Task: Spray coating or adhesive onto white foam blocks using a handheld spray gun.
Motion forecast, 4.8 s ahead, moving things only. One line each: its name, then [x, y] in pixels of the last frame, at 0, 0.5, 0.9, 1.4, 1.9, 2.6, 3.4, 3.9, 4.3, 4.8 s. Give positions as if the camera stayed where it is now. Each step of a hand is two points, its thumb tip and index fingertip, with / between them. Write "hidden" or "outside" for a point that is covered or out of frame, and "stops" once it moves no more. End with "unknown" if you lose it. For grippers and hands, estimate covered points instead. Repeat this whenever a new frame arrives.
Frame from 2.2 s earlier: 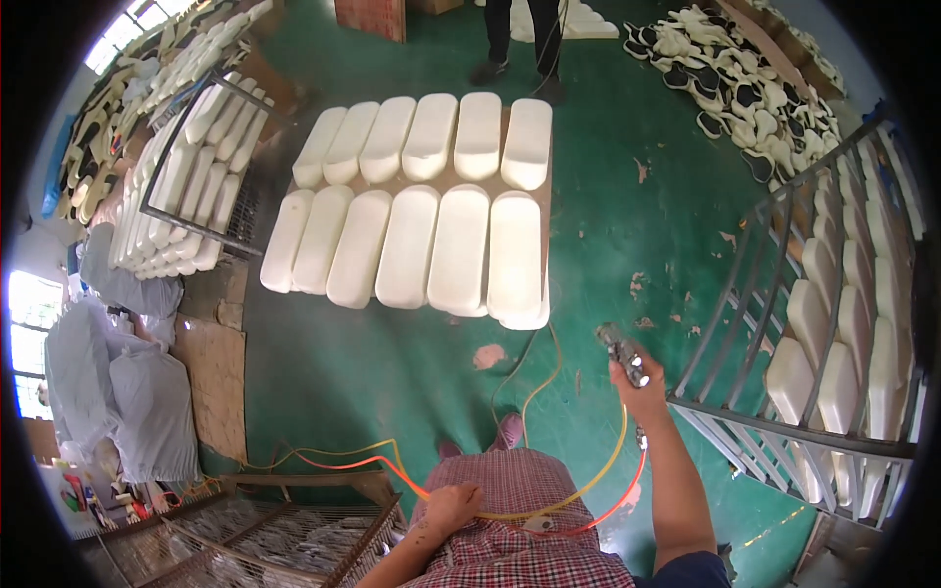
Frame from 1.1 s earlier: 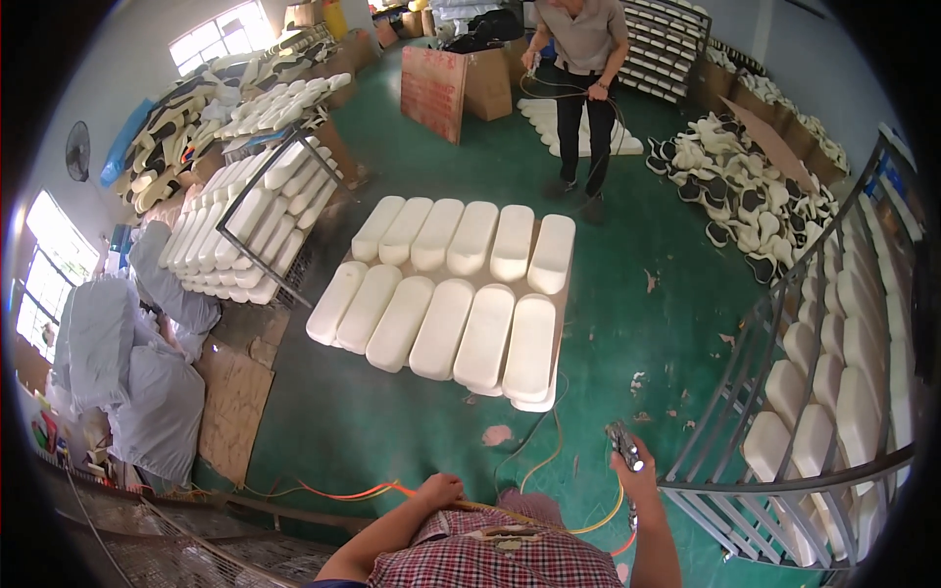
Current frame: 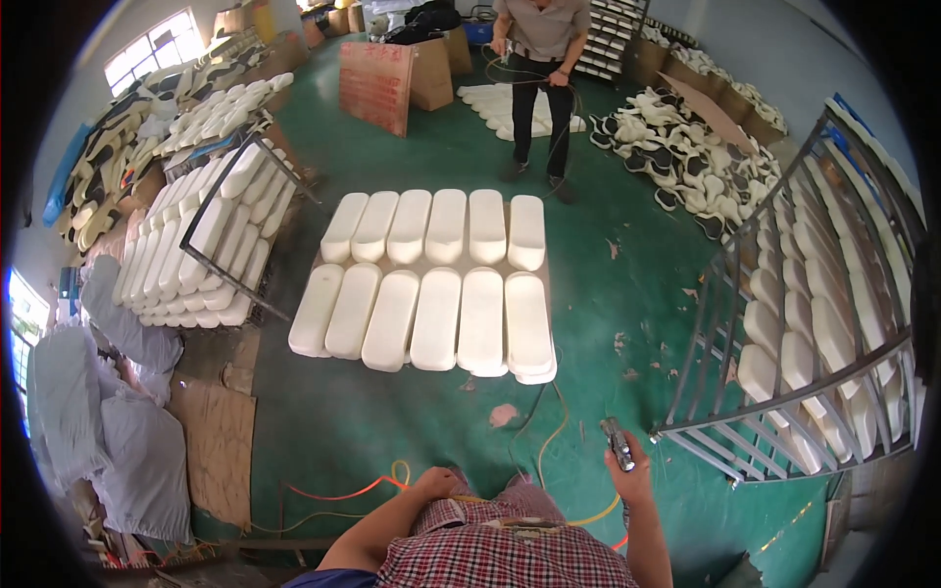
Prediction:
metal spray gun: [619, 444] [631, 454] [637, 461] [639, 464] [639, 462] [636, 455] [622, 447] [616, 488] [606, 485] [599, 461]
yellow and orange hoses: [470, 498] [476, 496] [478, 504] [482, 510] [482, 512] [480, 510] [468, 499] [475, 472] [472, 474] [474, 462]
board of white foam blocks: [428, 266] [428, 266] [428, 266] [428, 266] [428, 266] [428, 266] [428, 266] [428, 266] [452, 269] [449, 263]
left hand: [456, 481]/[455, 481] [466, 477]/[462, 476] [465, 483]/[463, 483] [468, 491]/[465, 492] [465, 490]/[463, 493] [464, 490]/[462, 491] [450, 453]/[452, 457] [418, 400]/[422, 396] [408, 393]/[412, 385] [400, 368]/[408, 363]
right hand: [608, 455]/[620, 432] [620, 463]/[635, 442] [626, 469]/[641, 450] [629, 473]/[642, 454] [629, 470]/[641, 451] [627, 462]/[639, 444] [613, 456]/[625, 440] [608, 495]/[614, 488] [597, 491]/[603, 486] [593, 466]/[595, 461]

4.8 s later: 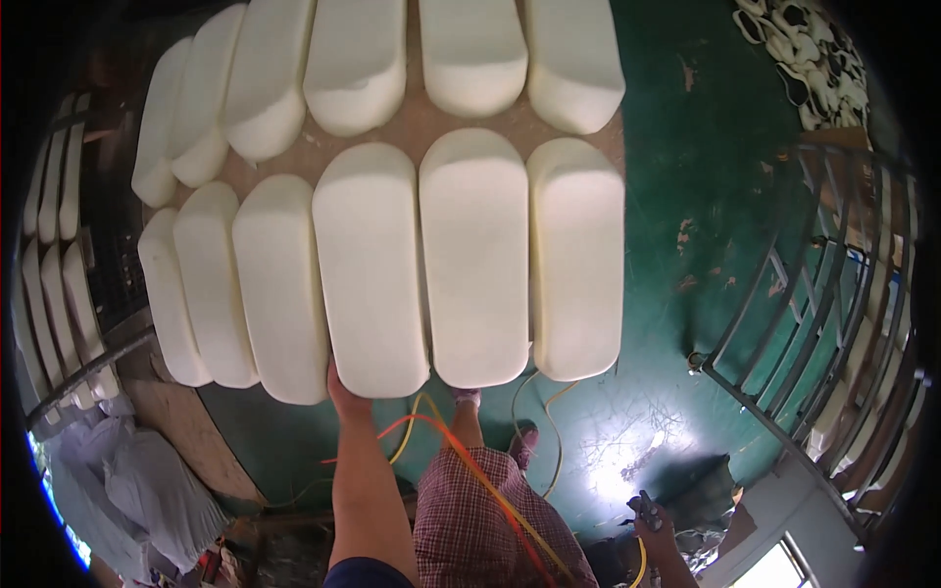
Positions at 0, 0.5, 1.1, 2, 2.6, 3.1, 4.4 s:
metal spray gun: [645, 512] [642, 497] [637, 492] [642, 534] [650, 546] [717, 517] outside
yellow and orange hoses: [485, 485] [484, 477] [487, 490] [545, 546] [623, 574] [654, 587] outside
board of white foam blocks: [368, 140] [356, 142] [453, 48] [880, 246] [873, 392] [885, 444] [885, 444]
left hand: [336, 364]/[345, 342] [344, 359]/[350, 344] [312, 303]/[330, 285] [628, 331]/[637, 303] [713, 342]/[721, 332] [664, 481]/[645, 479] outside
right hand: [638, 521]/[641, 506] [634, 509]/[638, 495] [628, 502]/[635, 485] [635, 538]/[639, 529] [646, 546]/[645, 545] [712, 524]/[713, 510] outside/[212, 584]

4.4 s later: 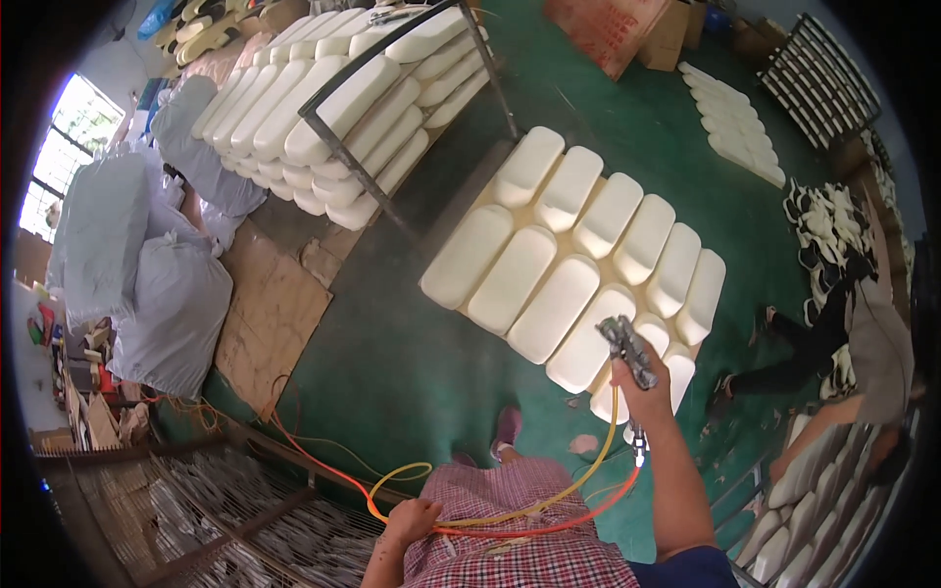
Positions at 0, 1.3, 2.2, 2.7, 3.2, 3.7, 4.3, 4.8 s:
metal spray gun: [628, 351] [541, 392] [612, 383] [577, 450] [624, 451] [640, 446] [646, 448] [653, 439]
yellow and orange hoses: [485, 526] [436, 542] [469, 540] [466, 548] stops
left hand: [439, 504]/[433, 512] [401, 514]/[400, 516] [435, 514]/[429, 517] [432, 519]/[427, 521] [427, 518]/[423, 519] [430, 519]/[423, 520] [433, 519]/[427, 519] [435, 518]/[431, 518]
right hand: [614, 364]/[623, 336] [525, 403]/[538, 376] [596, 397]/[610, 371] [564, 460]/[577, 435] [609, 460]/[622, 440] [623, 454]/[638, 432] [629, 455]/[644, 435] [637, 447]/[650, 427]

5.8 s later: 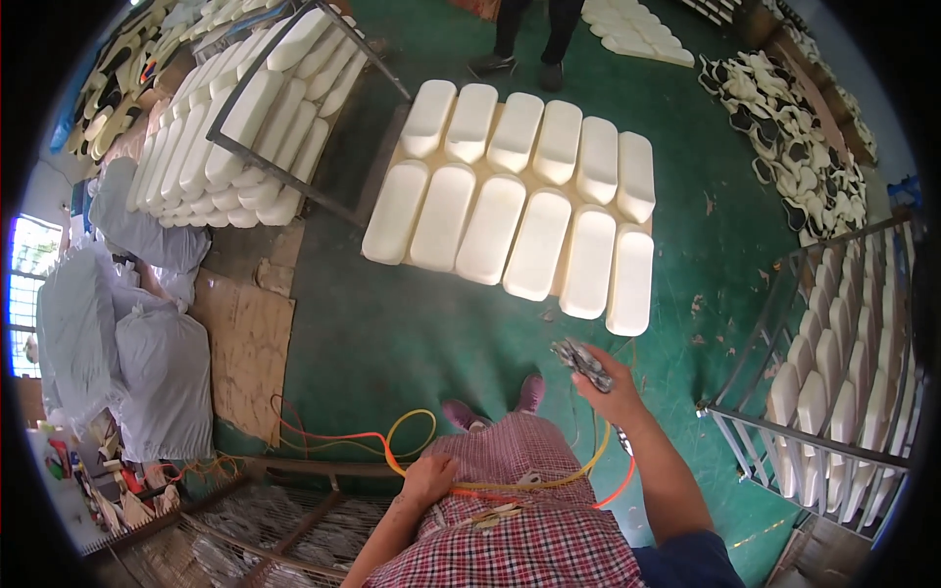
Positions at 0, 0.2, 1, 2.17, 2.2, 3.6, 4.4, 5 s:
metal spray gun: [585, 365] [607, 358] [684, 322] [690, 322] [689, 322] [666, 397] [727, 386] [743, 360]
yellow and orange hoses: [500, 490] [517, 488] [562, 477] [567, 477] [567, 477] [569, 509] [617, 502] [629, 498]
left hand: [456, 461]/[451, 466] [478, 460]/[471, 464] [526, 452]/[516, 457] [532, 449]/[523, 453] [532, 449]/[523, 453] [537, 484]/[530, 487] [592, 478]/[579, 479] [607, 477]/[595, 478]
right hand: [577, 376]/[582, 350] [599, 370]/[601, 345] [675, 332]/[680, 311] [682, 334]/[687, 313] [682, 333]/[687, 312] [658, 411]/[664, 384] [720, 396]/[721, 374] [737, 370]/[739, 350]

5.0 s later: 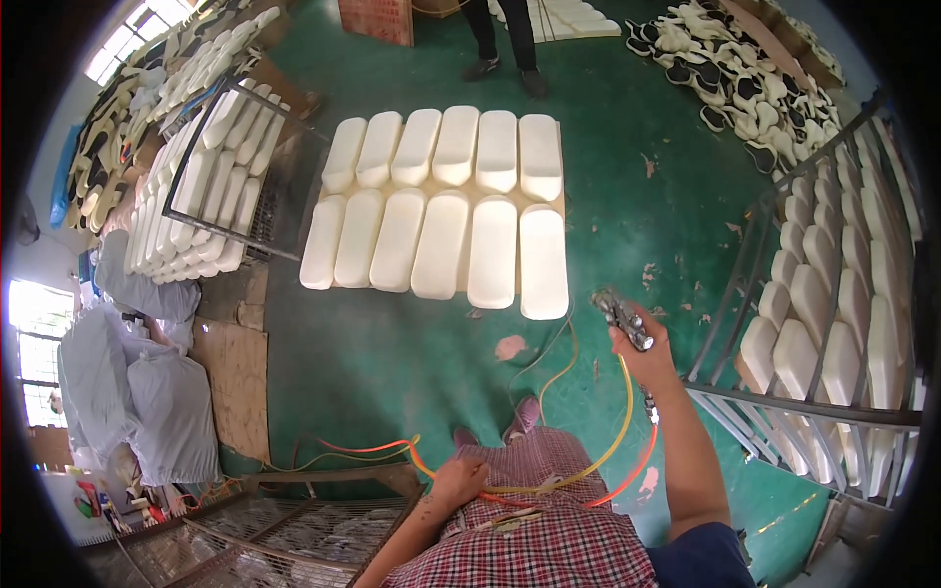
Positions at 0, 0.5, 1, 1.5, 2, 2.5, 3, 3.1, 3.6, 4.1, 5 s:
metal spray gun: [625, 319] [618, 325] [595, 342] [613, 346] [597, 400] [608, 399] [639, 390] [652, 378] [654, 366] [658, 381] [636, 426]
yellow and orange hoses: [522, 492] [518, 499] [513, 502] [510, 505] [507, 512] [509, 509] [515, 506] [518, 506] [517, 505] [513, 507] [511, 510]
left hand: [486, 467]/[481, 469] [482, 473]/[476, 476] [477, 474]/[472, 477] [474, 478]/[469, 480] [471, 481]/[465, 483] [475, 480]/[468, 480] stops
right hand: [612, 332]/[619, 308] [605, 338]/[612, 315] [583, 355]/[589, 328] [594, 362]/[604, 336] [586, 416]/[596, 385] [596, 413]/[604, 384] [628, 402]/[638, 376] [637, 389]/[648, 364] [638, 384]/[651, 359] [644, 394]/[658, 371] [623, 440]/[636, 414]

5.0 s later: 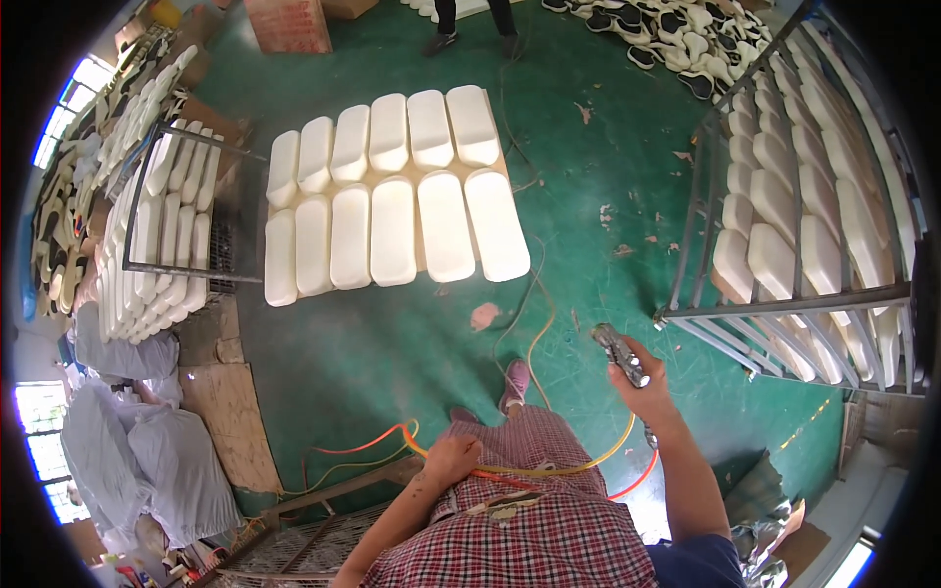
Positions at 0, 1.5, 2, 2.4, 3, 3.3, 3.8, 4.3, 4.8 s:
metal spray gun: [620, 354] [594, 307] [625, 432] [657, 441] [543, 478] [561, 463] [550, 439] [562, 403] [590, 375]
yellow and orange hoses: [519, 473] [531, 432] [496, 442] [512, 495] [497, 475] [507, 463] [511, 410] [466, 354] [455, 379]
left hand: [477, 445]/[472, 449] [493, 386]/[484, 384] [522, 390]/[513, 387] [551, 495]/[553, 490] [505, 482]/[504, 476] [523, 467]/[518, 462] [512, 465]/[505, 461] [524, 435]/[510, 431] [407, 303]/[411, 301]
right hand: [611, 372]/[618, 343] [583, 326]/[594, 291] [610, 432]/[632, 426] [634, 444]/[660, 440] outside outside outside [554, 397]/[557, 395] [585, 380]/[582, 379]

